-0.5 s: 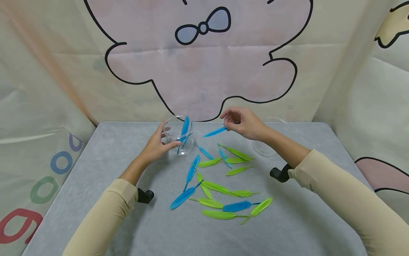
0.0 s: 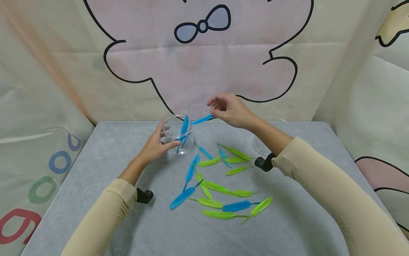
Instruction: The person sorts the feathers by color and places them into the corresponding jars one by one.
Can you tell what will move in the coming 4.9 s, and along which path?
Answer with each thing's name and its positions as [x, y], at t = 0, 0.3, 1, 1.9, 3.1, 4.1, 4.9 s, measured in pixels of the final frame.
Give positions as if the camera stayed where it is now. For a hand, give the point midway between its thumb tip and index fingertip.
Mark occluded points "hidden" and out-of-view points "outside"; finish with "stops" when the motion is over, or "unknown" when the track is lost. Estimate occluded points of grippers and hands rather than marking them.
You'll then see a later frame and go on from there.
small blue feather: [203, 119] [198, 116] [182, 122] [174, 128] [183, 137] stops
right hand: [212, 109] [206, 106] [189, 110] [180, 120] [198, 129] [237, 192] [247, 202]

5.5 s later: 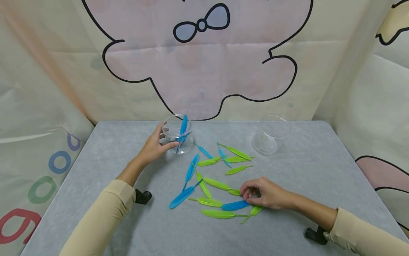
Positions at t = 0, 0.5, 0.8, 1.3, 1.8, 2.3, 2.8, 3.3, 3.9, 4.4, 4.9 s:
broad blue feather: [236, 206] [237, 207] [235, 203] [229, 193] [221, 180] [212, 157] [203, 135] [194, 123] [183, 125] [179, 127] [176, 129]
right hand: [247, 201] [244, 200] [243, 193] [236, 183] [229, 170] [220, 148] [213, 127] [203, 115] [191, 115] [186, 118] [182, 121]

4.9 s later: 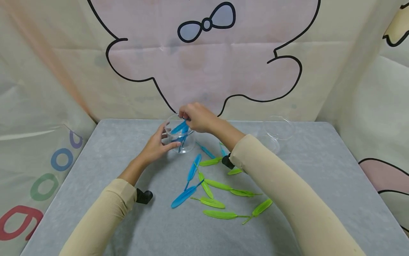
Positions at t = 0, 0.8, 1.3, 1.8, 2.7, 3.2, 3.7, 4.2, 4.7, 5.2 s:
broad blue feather: [180, 128] [190, 129] stops
long blue feather: [184, 196] [184, 196] [184, 196] [184, 196] [186, 198] [185, 195] [182, 190] [181, 175] [190, 162] [192, 149]
right hand: [185, 120] [198, 126] [198, 167] [196, 183] [197, 188] [197, 188] [197, 184] [196, 166] [204, 154] [207, 142]

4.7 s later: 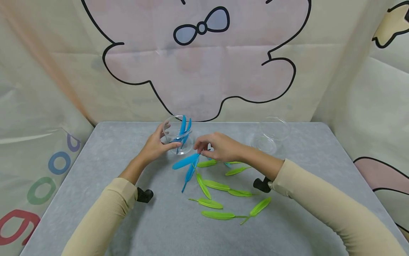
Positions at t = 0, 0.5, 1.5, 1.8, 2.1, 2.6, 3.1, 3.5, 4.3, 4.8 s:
long blue feather: [186, 161] [189, 149] [185, 124] [183, 123] [178, 126] [178, 133] [180, 139] stops
right hand: [200, 154] [203, 142] [199, 117] [194, 116] [187, 118] [181, 124] [181, 124] [198, 119] [220, 143] [220, 149]

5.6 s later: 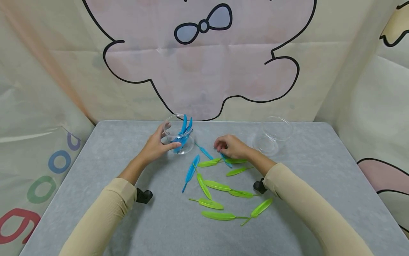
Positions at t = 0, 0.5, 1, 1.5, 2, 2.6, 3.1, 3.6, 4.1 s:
slim light blue feather: [226, 159] [225, 158] [224, 155] [224, 149] [221, 138] [214, 124] [196, 116] [187, 119] [181, 129]
right hand: [220, 151] [220, 148] [220, 144] [221, 137] [221, 127] [215, 116] [199, 109] [188, 114] [181, 125]

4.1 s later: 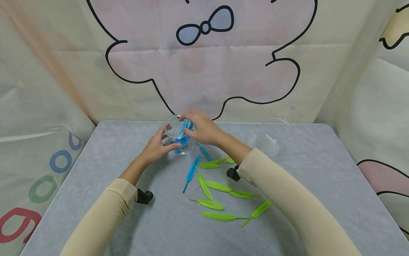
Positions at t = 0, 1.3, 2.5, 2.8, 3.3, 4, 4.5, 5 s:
slim blue feather: [206, 154] [206, 154] [206, 154] [206, 153] [206, 152] [207, 152] [211, 149] [213, 144]
right hand: [183, 126] [201, 122] [204, 145] [203, 146] [203, 144] [203, 142] [208, 137] [211, 133]

